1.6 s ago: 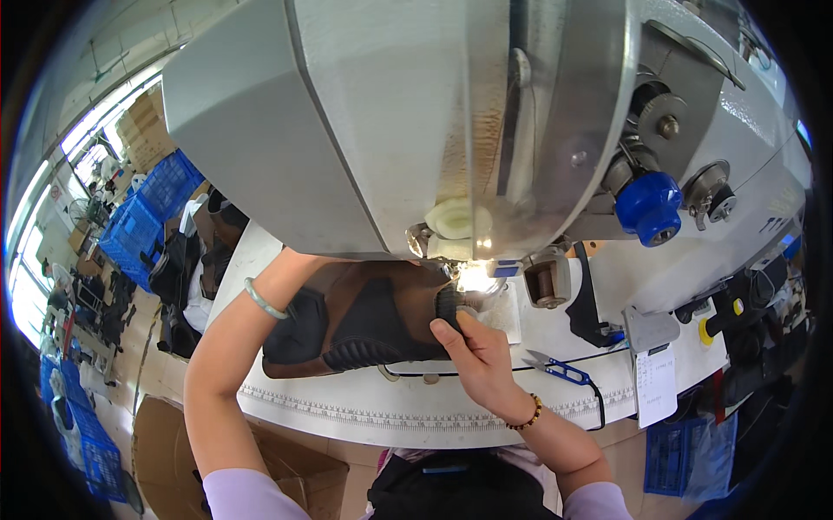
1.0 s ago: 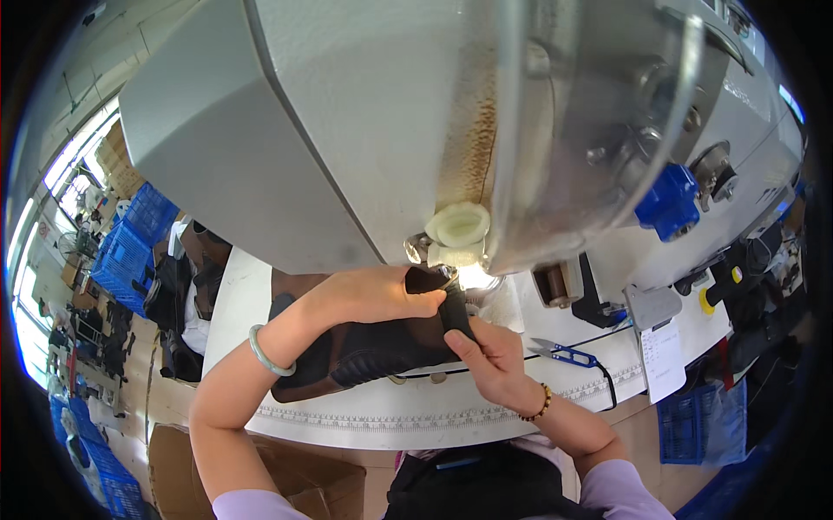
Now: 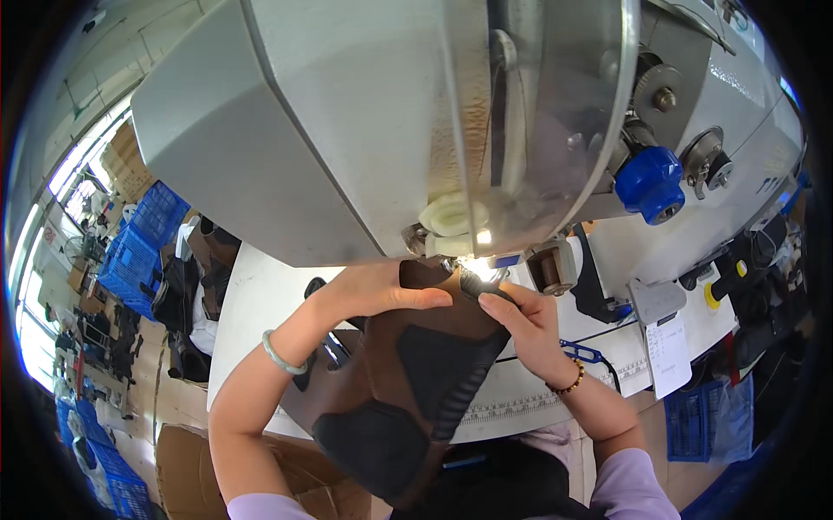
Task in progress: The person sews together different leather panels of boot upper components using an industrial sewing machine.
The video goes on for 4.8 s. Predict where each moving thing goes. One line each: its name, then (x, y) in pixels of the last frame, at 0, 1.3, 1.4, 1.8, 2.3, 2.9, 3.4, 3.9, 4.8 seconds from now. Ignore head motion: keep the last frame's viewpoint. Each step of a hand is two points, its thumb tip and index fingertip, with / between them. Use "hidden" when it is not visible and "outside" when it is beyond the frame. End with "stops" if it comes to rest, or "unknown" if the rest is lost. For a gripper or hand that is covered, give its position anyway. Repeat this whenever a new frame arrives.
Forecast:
brown and black leather boot upper: (401, 377) (404, 382) (408, 384) (405, 382) (402, 377) (394, 372) (377, 359) (364, 340) (362, 316)
left hand: (449, 306)/(430, 261) (435, 302)/(421, 246) (438, 300)/(422, 243) (437, 301)/(420, 254) (436, 277)/(435, 262) (301, 484)/(344, 484) (308, 430)/(319, 433) (269, 386)/(292, 388) (443, 360)/(437, 330)
right hand: (484, 300)/(481, 314) (490, 295)/(484, 300) (491, 295)/(487, 301) (491, 293)/(496, 304) (495, 281)/(502, 298) (498, 274)/(494, 292) (497, 284)/(490, 296) (484, 294)/(486, 304) (484, 329)/(469, 303)

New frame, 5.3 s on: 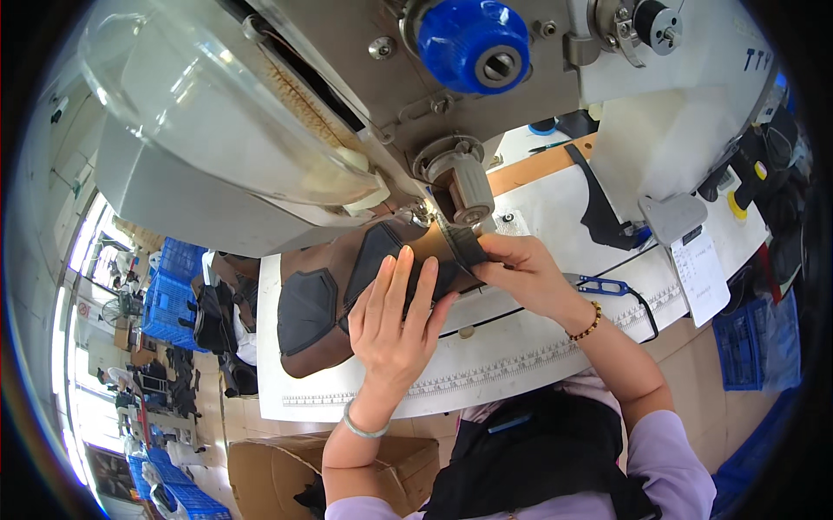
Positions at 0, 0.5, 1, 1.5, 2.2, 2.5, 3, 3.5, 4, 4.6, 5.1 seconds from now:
brown and black leather boot upper: (357, 286) (351, 287) (353, 281) (351, 274) (355, 274) (372, 272) (357, 275) (364, 279) stops
left hand: (446, 295)/(430, 263) (447, 298)/(429, 264) (449, 293)/(426, 257) (440, 284)/(420, 250) (450, 299)/(423, 266) (444, 291)/(444, 267) (409, 291)/(423, 263) (419, 294)/(426, 262) (436, 291)/(434, 261) (427, 286)/(427, 253) (431, 289)/(425, 253)
right hand: (477, 268)/(462, 262) (468, 275)/(466, 263) (470, 275)/(464, 260) (461, 265)/(460, 256) (459, 252)/(497, 242) (474, 285)/(487, 264) (465, 275)/(448, 267) (460, 285)/(446, 270) (471, 285)/(453, 266) stops

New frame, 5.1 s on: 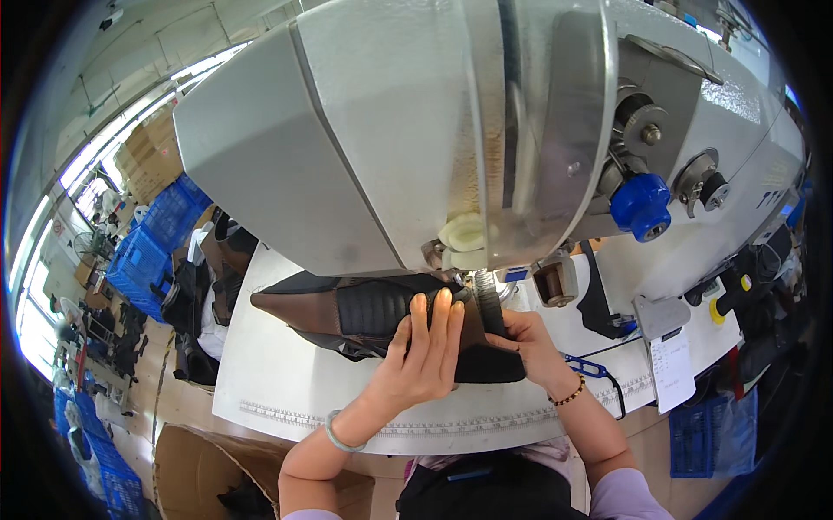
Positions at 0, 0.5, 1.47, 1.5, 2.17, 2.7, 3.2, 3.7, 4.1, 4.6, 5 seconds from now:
brown and black leather boot upper: (383, 315) (385, 310) (375, 308) stops
left hand: (443, 338)/(448, 304) (444, 330)/(449, 295) (449, 331)/(453, 302) (446, 328)/(453, 302) (442, 320)/(448, 300) (432, 325)/(447, 300) (433, 325)/(449, 299) (438, 335)/(448, 302) stops
right hand: (479, 339)/(467, 325) (486, 331)/(469, 322) (488, 328)/(472, 321) (486, 330)/(470, 324) (488, 324)/(470, 317) (488, 324)/(472, 309) (480, 329)/(466, 320) (485, 325)/(471, 313) (481, 326)/(466, 311) (477, 341)/(470, 312) (479, 338)/(468, 313)

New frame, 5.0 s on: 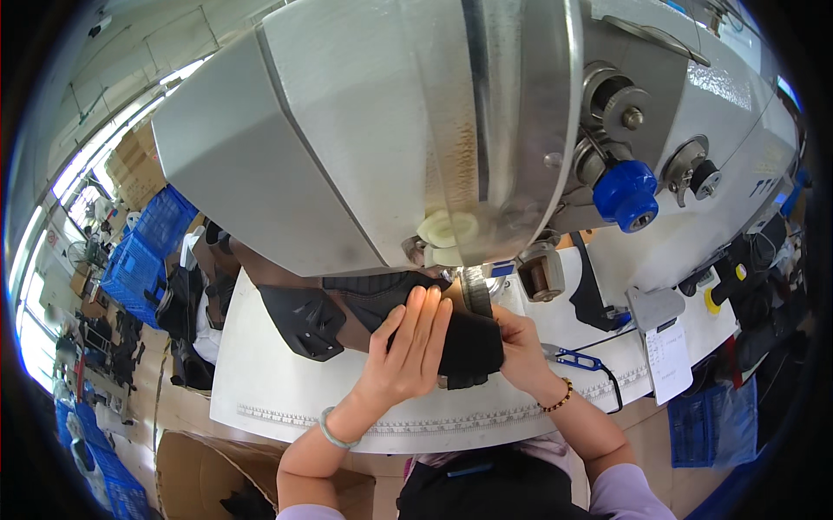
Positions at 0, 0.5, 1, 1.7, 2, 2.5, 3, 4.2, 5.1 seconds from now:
brown and black leather boot upper: (364, 305) (363, 304) (358, 302) (362, 307) (360, 301) (355, 294) (352, 293) (361, 302) (387, 292)
left hand: (429, 334)/(438, 304) (432, 339)/(451, 312) (431, 342)/(451, 316) (438, 333)/(450, 301) (436, 330)/(447, 296) (407, 337)/(450, 308) (404, 337)/(450, 311) (436, 332)/(464, 312) (438, 317)/(454, 306)
right hand: (469, 337)/(457, 311) (472, 341)/(463, 314) (472, 351)/(460, 323) (475, 346)/(464, 318) (475, 347)/(465, 314) (471, 357)/(459, 320) (479, 344)/(467, 315) (486, 319)/(477, 324) (502, 240)/(499, 251)

